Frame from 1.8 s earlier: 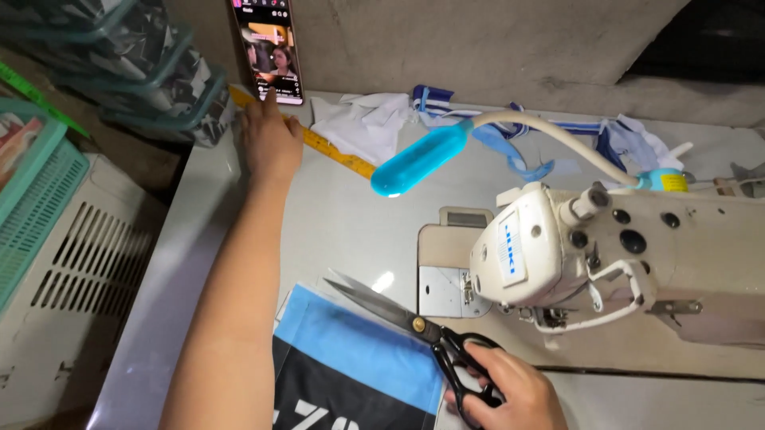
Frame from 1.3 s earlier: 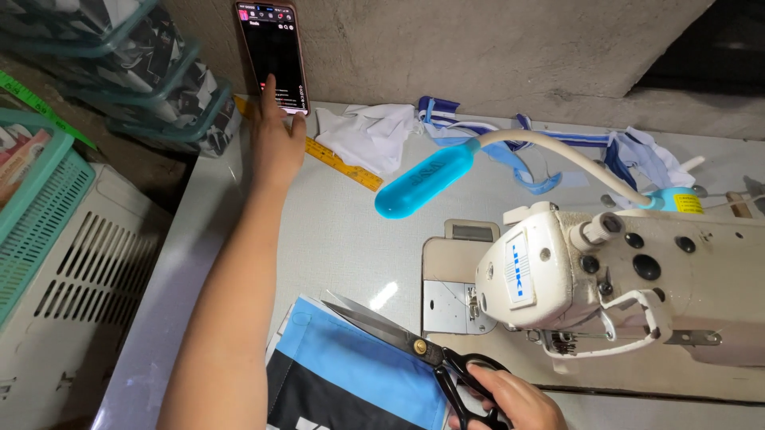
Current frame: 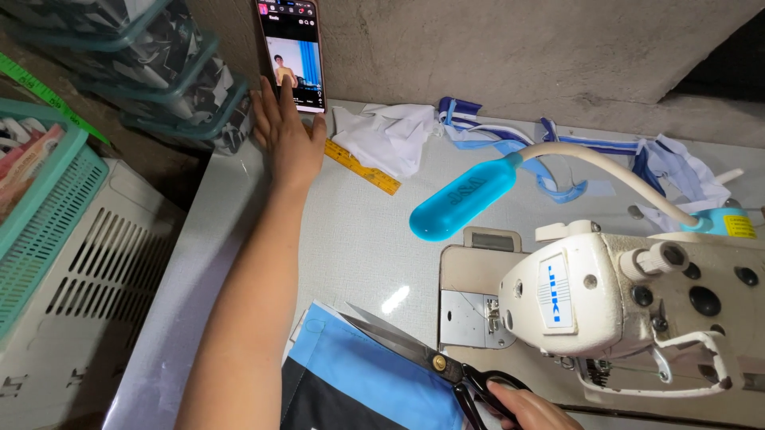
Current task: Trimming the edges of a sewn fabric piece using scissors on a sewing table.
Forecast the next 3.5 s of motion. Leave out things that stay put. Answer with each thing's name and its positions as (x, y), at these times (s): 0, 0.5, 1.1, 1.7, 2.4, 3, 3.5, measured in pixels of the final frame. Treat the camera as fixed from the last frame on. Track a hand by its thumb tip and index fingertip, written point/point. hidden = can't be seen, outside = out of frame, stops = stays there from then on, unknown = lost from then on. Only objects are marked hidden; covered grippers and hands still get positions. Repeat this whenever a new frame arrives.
right hand: (497, 428)/(490, 380) (503, 426)/(493, 381) (501, 427)/(492, 379) (512, 424)/(494, 383) (503, 428)/(493, 382) outside/(495, 384) outside/(497, 392)

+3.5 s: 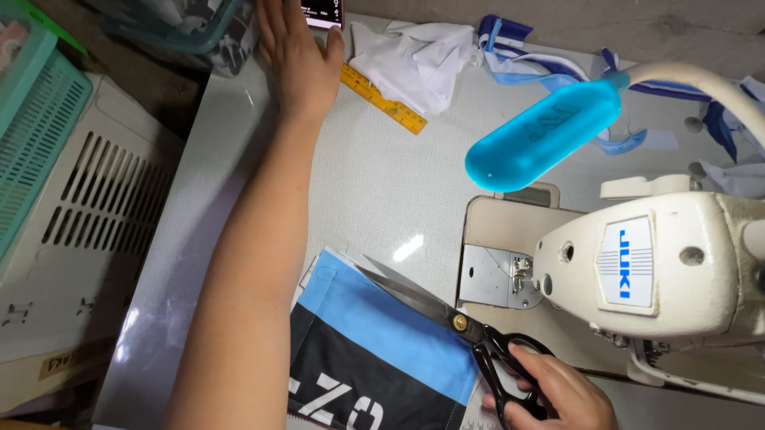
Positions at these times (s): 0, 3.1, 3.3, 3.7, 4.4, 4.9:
black-handled tailor's scissors: (463, 325) (470, 313) (467, 317) (452, 315) (446, 309) (447, 323)
right hand: (511, 401)/(513, 347) (499, 392)/(520, 345) (509, 389)/(521, 347) (506, 384)/(510, 339) (499, 374)/(500, 332) (508, 386)/(504, 345)

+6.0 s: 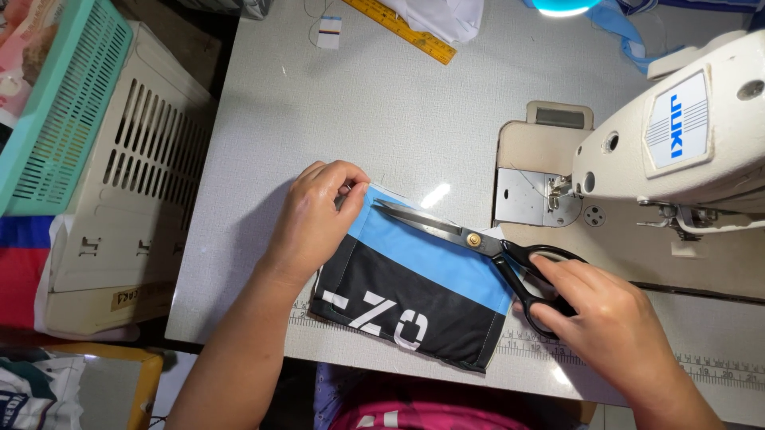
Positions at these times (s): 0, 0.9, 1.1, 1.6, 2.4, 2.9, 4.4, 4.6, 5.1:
black-handled tailor's scissors: (480, 242) (491, 253) (492, 254) (485, 242) (476, 237) (501, 240) (734, 250) stops
blue and black sewn fabric piece: (412, 278) (413, 280) (413, 279) (414, 276) (412, 279) (415, 274) (420, 290) (425, 297) (450, 359)
left hand: (360, 187)/(364, 189) (379, 197)/(382, 195) (378, 195)/(377, 202) (369, 186)/(370, 195) (370, 187)/(371, 197) (349, 182)/(353, 188) (402, 372)/(415, 331) (405, 373)/(411, 348) (368, 355)/(365, 339)
right hand: (536, 300)/(537, 257) (552, 312)/(547, 271) (551, 313)/(548, 272) (538, 299)/(539, 259) (525, 296)/(529, 252) (542, 306)/(551, 265) (643, 328)/(662, 298) (463, 405)/(465, 347) (559, 366)/(558, 349)

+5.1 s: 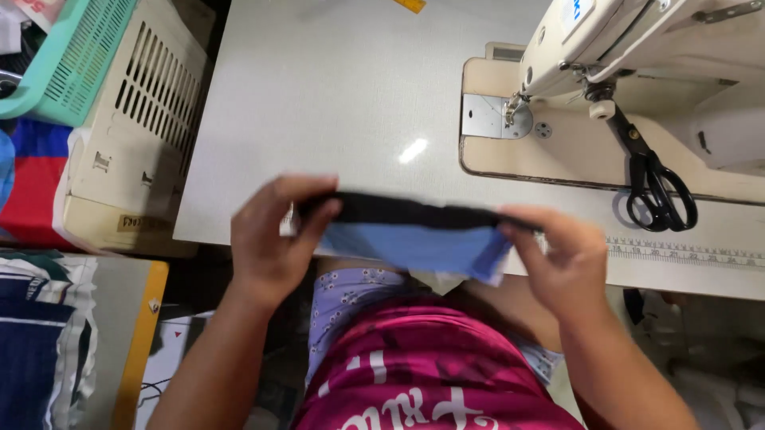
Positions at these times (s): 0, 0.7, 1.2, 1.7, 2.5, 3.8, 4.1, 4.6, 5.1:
black-handled tailor's scissors: (639, 149) (639, 149) (639, 149) (634, 166) (561, 317) (495, 282) (486, 278) (467, 253) (466, 255)
blue and black sewn fabric piece: (412, 233) (422, 192) (420, 196) (386, 192) (383, 187) (387, 200) (383, 195) (391, 196) (393, 190)
left hand: (342, 207)/(339, 181) (423, 195)/(411, 144) (413, 185)/(422, 145) (405, 192)/(392, 148) (414, 250)/(423, 188) (412, 271)/(437, 233) (415, 260)/(431, 219) (427, 272)/(446, 230) (434, 264)/(429, 213)
right hand: (499, 228)/(495, 210) (445, 196)/(457, 153) (556, 193)/(572, 160) (639, 213)/(662, 185) (590, 392)/(573, 367) (547, 341)/(499, 341) (535, 334)/(489, 331) (495, 298)/(465, 305) (484, 303)/(462, 304)

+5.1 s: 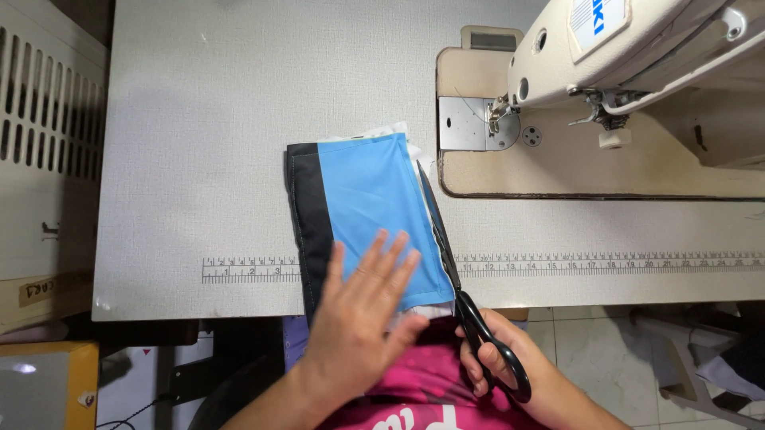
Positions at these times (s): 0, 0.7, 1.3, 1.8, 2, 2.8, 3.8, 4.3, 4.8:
black-handled tailor's scissors: (458, 287) (456, 283) (456, 278) (443, 261) (438, 258) (447, 254) (475, 271) (466, 251) (477, 278)
blue and black sewn fabric piece: (368, 225) (368, 225) (366, 225) (364, 223) (361, 222) (362, 223) (385, 216) stops
left hand: (425, 315)/(414, 254) (343, 256)/(325, 203) (344, 257)/(326, 205) (387, 317)/(409, 276) (380, 313)/(405, 279) (424, 322)/(432, 283) (440, 296)/(448, 292) (444, 304)/(451, 299) (442, 296)/(449, 294)
right hand: (483, 348)/(456, 337) (474, 349)/(462, 340) (485, 349)/(462, 339) (472, 333)/(456, 328) (466, 334)/(451, 325) (483, 324)/(460, 321) (522, 344)/(477, 342) (498, 328)/(471, 333) (504, 363)/(485, 348)

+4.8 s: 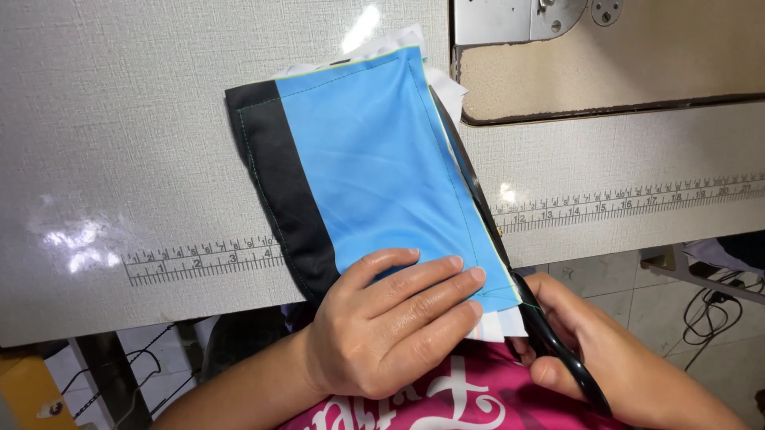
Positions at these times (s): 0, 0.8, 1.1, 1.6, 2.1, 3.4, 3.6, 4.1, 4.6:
black-handled tailor's scissors: (502, 253) (495, 228) (495, 225) (493, 223) (490, 228) (493, 208) (492, 210) (491, 197) (485, 184)
blue and black sewn fabric piece: (371, 191) (373, 187) (375, 187) (372, 186) (370, 189) (381, 199) (380, 199) (381, 206) (381, 205)
left hand: (460, 320)/(470, 311) (466, 325)/(474, 317) (464, 328)/(475, 320) (463, 324)/(471, 315) (466, 322)/(472, 315) (466, 337)/(477, 328) (465, 335)/(477, 326) (467, 344)/(474, 339) (467, 344)/(474, 338)
right hand: (536, 368)/(503, 318) (536, 351)/(489, 299) (532, 344)/(489, 286) (514, 334)/(498, 300) (511, 342)/(495, 312) (531, 328)/(476, 277) (523, 325)/(484, 288) (537, 316)/(480, 278) (528, 302)/(487, 266)

